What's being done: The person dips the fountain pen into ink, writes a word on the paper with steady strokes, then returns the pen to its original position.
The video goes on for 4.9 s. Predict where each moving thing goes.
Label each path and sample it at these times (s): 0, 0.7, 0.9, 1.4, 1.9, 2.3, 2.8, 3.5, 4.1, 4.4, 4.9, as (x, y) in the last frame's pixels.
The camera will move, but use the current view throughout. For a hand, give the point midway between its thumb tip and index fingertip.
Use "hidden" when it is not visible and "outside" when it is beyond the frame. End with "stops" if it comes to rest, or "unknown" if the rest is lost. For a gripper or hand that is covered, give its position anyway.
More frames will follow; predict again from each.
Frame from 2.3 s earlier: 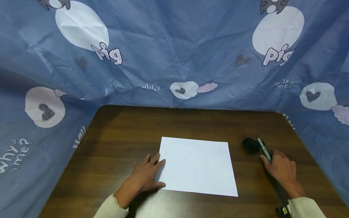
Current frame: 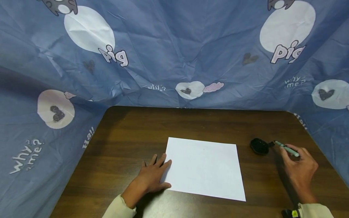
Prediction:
mint green pen: (287, 149) (292, 150) (295, 155) (294, 157) (291, 156) (293, 156) (286, 157) (283, 157) (273, 151) stops
right hand: (277, 144) (280, 142) (277, 145) (276, 144) (273, 144) (274, 146) (269, 145) (267, 145) (257, 145) stops

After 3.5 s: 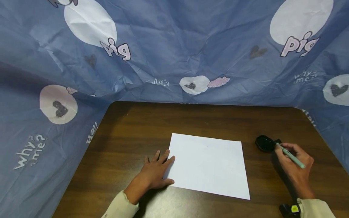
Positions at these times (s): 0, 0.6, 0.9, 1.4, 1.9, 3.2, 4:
mint green pen: (291, 156) (280, 149) (279, 150) (277, 149) (278, 148) (277, 148) (250, 147)
right hand: (273, 143) (263, 142) (262, 142) (262, 143) (261, 143) (262, 138) (234, 137)

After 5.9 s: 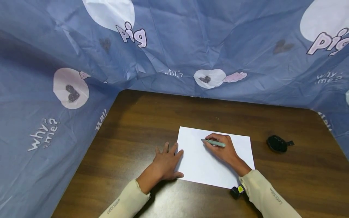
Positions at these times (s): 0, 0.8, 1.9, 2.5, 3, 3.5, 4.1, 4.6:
mint green pen: (214, 142) (213, 142) (225, 144) (235, 146) (242, 148) stops
right hand: (201, 140) (201, 139) (211, 141) (220, 142) (227, 144) stops

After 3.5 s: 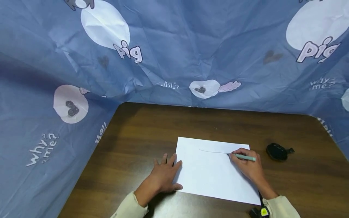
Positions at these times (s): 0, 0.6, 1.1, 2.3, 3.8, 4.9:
mint green pen: (242, 156) (242, 156) (243, 157) (224, 147) (220, 159) (209, 170)
right hand: (226, 152) (227, 152) (228, 152) (212, 143) (207, 154) (196, 165)

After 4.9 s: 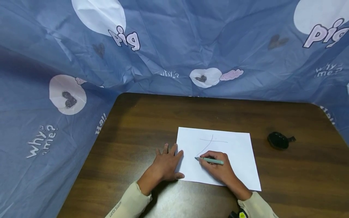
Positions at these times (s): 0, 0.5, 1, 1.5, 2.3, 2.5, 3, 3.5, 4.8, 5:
mint green pen: (210, 160) (204, 165) (214, 155) (225, 147) (224, 148) (224, 148) (228, 154) (237, 161) (252, 174) (252, 173)
right hand: (196, 156) (191, 161) (201, 150) (212, 142) (212, 142) (211, 143) (215, 148) (222, 155) (233, 166) (234, 166)

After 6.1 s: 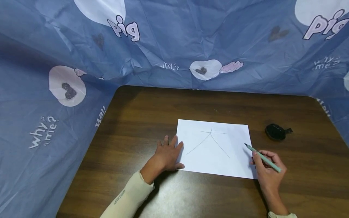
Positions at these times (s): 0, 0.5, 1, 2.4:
mint green pen: (263, 157) (260, 153) (280, 145) (295, 135)
right hand: (251, 150) (251, 146) (272, 142) (289, 135)

